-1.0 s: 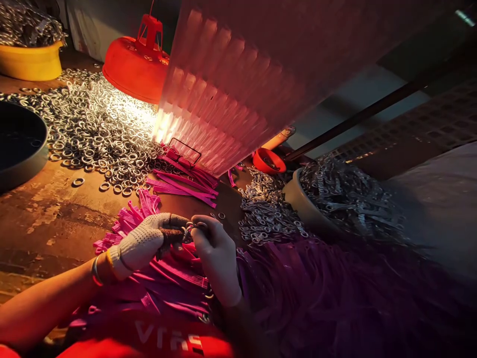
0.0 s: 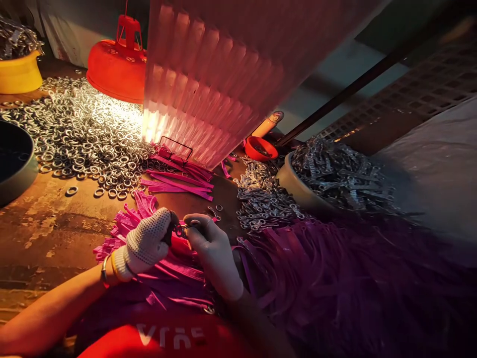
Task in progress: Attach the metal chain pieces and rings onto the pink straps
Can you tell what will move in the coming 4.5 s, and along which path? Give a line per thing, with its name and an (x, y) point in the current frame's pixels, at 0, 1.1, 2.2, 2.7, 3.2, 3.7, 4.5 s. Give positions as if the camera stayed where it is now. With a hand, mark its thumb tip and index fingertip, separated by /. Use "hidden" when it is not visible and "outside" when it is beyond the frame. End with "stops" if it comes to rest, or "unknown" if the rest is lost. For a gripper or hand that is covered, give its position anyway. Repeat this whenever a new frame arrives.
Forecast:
silver metal ring: (181, 231) (172, 219) (173, 218) (175, 218) stops
metal snap hook: (189, 227) (181, 215) (182, 215) hidden hidden hidden hidden
left hand: (164, 231)/(172, 222) (173, 218)/(172, 215) (176, 217)/(173, 213) (175, 216)/(170, 214) (174, 215)/(172, 214) (177, 219)/(173, 222) (177, 218)/(175, 216)
right hand: (192, 228)/(188, 221) (186, 216)/(179, 211) (185, 218)/(178, 212) (181, 214)/(178, 210) stops

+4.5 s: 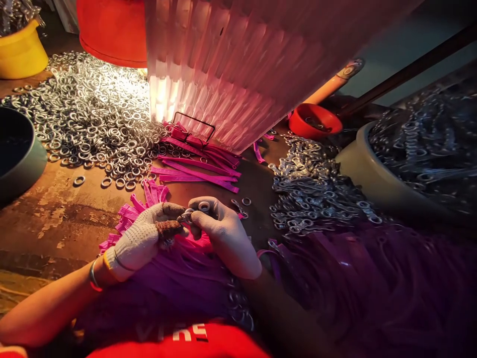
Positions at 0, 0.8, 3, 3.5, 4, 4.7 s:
silver metal ring: (186, 216) (187, 221) hidden hidden (194, 209) (194, 205)
left hand: (185, 222)/(184, 215) (185, 221)/(177, 233) outside outside outside (190, 205)/(188, 206)

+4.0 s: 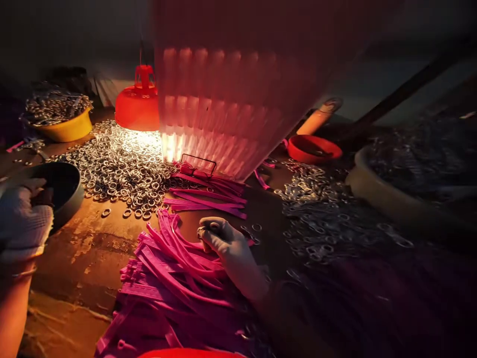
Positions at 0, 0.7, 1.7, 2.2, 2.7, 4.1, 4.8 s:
silver metal ring: (202, 232) (203, 229) (219, 226) (237, 225) (270, 215) hidden hidden
metal snap hook: hidden (211, 228) hidden hidden (274, 221) hidden hidden
pink strap: hidden hidden (213, 201) (213, 201) (197, 201) (196, 213) hidden
left hand: (62, 199)/(61, 189) (199, 229)/(198, 231) (219, 221)/(208, 231) (239, 218)/(228, 227) (245, 217)/(245, 216) (205, 243)/(206, 252) (216, 231)/(213, 224)
right hand: (200, 227)/(200, 223) (204, 234)/(198, 222) (226, 233)/(221, 215) (238, 228)/(232, 238) (284, 208)/(269, 206) (209, 251)/(218, 244) (307, 207)/(309, 210)

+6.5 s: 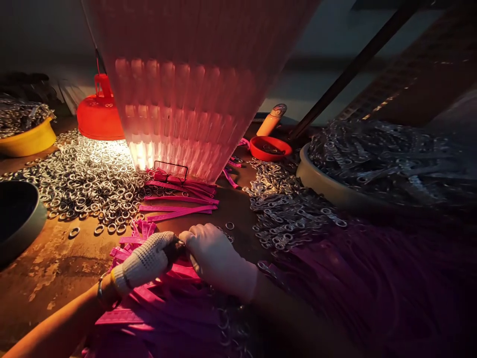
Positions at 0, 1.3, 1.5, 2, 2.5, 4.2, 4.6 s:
metal snap hook: (181, 244) (190, 231) hidden hidden hidden hidden hidden
silver metal ring: hidden (186, 237) (180, 245) (178, 256) (175, 269) hidden hidden
pink strap: (171, 209) (159, 207) (170, 266) (153, 268) (145, 283) (177, 268) (174, 271)
right hand: (191, 248)/(184, 245) (193, 236)/(190, 237) (185, 250)/(182, 249) (151, 326)/(160, 331) (175, 271)/(168, 271) (232, 253)/(242, 252) (276, 218)/(275, 218)

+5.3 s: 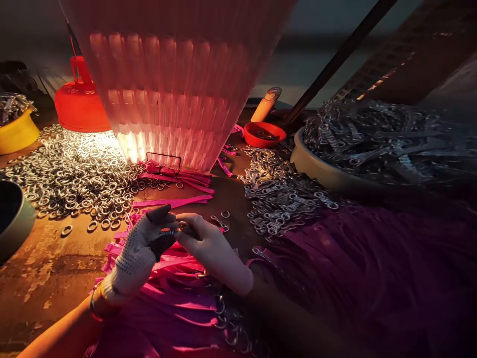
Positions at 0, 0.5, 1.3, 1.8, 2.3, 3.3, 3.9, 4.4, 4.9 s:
metal snap hook with ring: (180, 227) (179, 230) (183, 238) (225, 209) (209, 210) (191, 228) hidden hidden hidden
pink strap: (175, 203) (175, 203) (175, 203) (160, 205) (149, 208) (164, 213) (170, 215) (183, 270) (183, 270)
left hand: (175, 233)/(168, 211) (178, 237)/(171, 217) (184, 237)/(178, 221) (206, 201)/(208, 202) (199, 201)/(200, 209) (179, 238)/(184, 241) (181, 244)/(183, 250) unknown
right hand: (175, 233)/(171, 223) (175, 236)/(174, 228) (184, 240)/(184, 249) (229, 210)/(220, 214) (216, 213)/(206, 207) (193, 233)/(190, 223) (187, 248)/(196, 240) (246, 206)/(246, 207) (247, 197)/(239, 196)

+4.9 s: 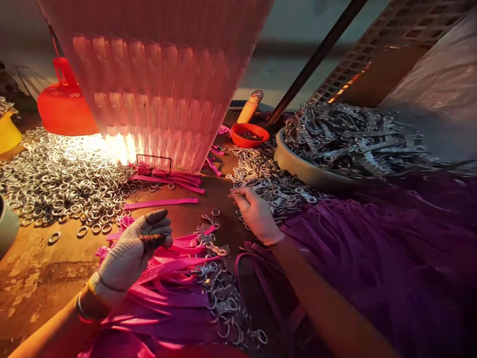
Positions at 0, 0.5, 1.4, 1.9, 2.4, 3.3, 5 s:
metal snap hook with ring: (233, 194) (173, 226) (210, 210) (175, 219) hidden hidden hidden
pink strap: (161, 203) (161, 203) (156, 203) (125, 223) (144, 215) (142, 211) hidden
left hand: (168, 234)/(165, 214) (174, 236)/(170, 219) (196, 203)/(196, 200) (166, 214)/(165, 223) (157, 241)/(164, 242) (160, 242)/(164, 247) (122, 240)/(136, 228)
right hand: (235, 196)/(228, 195) (176, 234)/(172, 222) (213, 208)/(205, 207) (182, 222)/(173, 217) (177, 230)/(176, 230) (178, 251)/(188, 244) unknown

